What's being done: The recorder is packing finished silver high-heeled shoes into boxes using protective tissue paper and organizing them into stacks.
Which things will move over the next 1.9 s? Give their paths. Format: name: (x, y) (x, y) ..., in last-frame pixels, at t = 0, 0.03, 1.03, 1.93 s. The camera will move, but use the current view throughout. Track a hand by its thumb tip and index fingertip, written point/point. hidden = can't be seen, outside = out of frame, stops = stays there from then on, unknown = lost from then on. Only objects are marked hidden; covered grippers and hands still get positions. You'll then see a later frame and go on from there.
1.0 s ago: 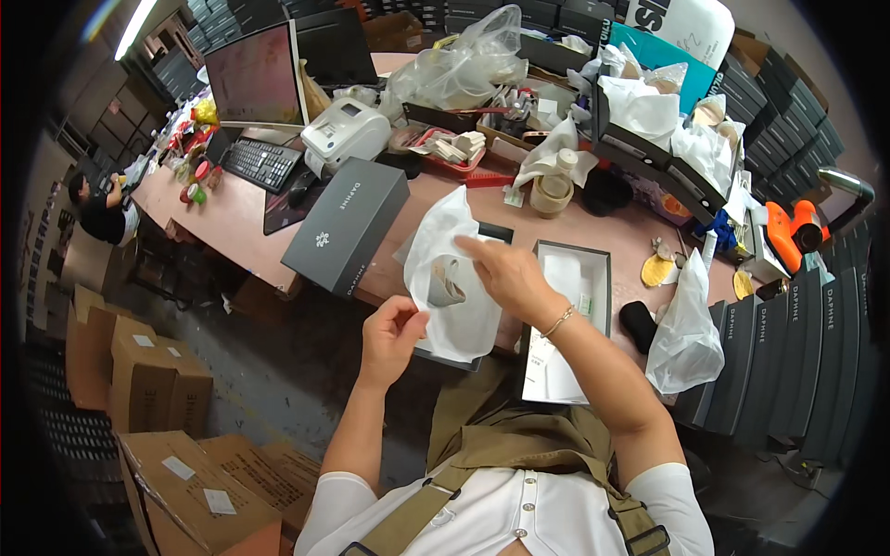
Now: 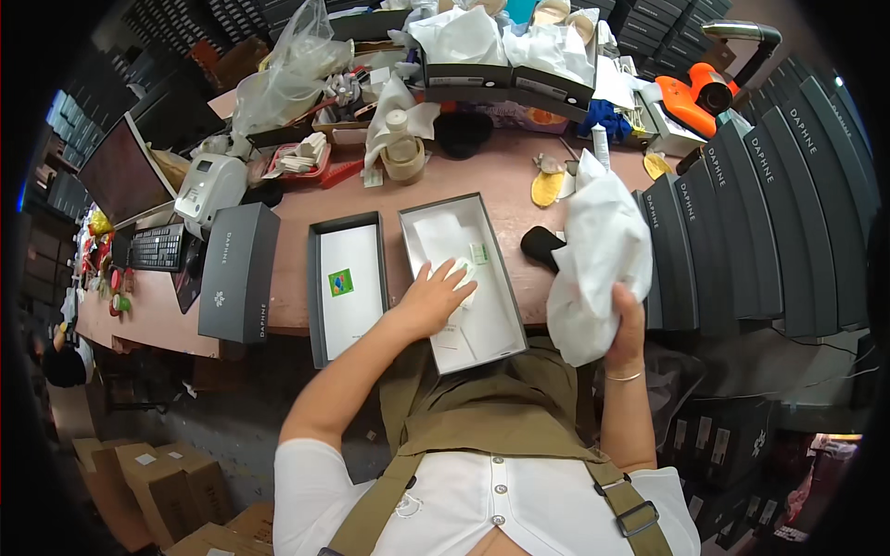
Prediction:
silver shoe in white protective bag: (601, 271) (609, 270) (465, 290) (475, 312)
left hand: (453, 307)/(474, 281) (450, 295)/(475, 271) (460, 258)/(470, 260) (506, 230)/(513, 230)
right hand: (607, 289)/(596, 264) (625, 291)/(611, 264) (448, 327)/(452, 305) (625, 200)/(622, 197)

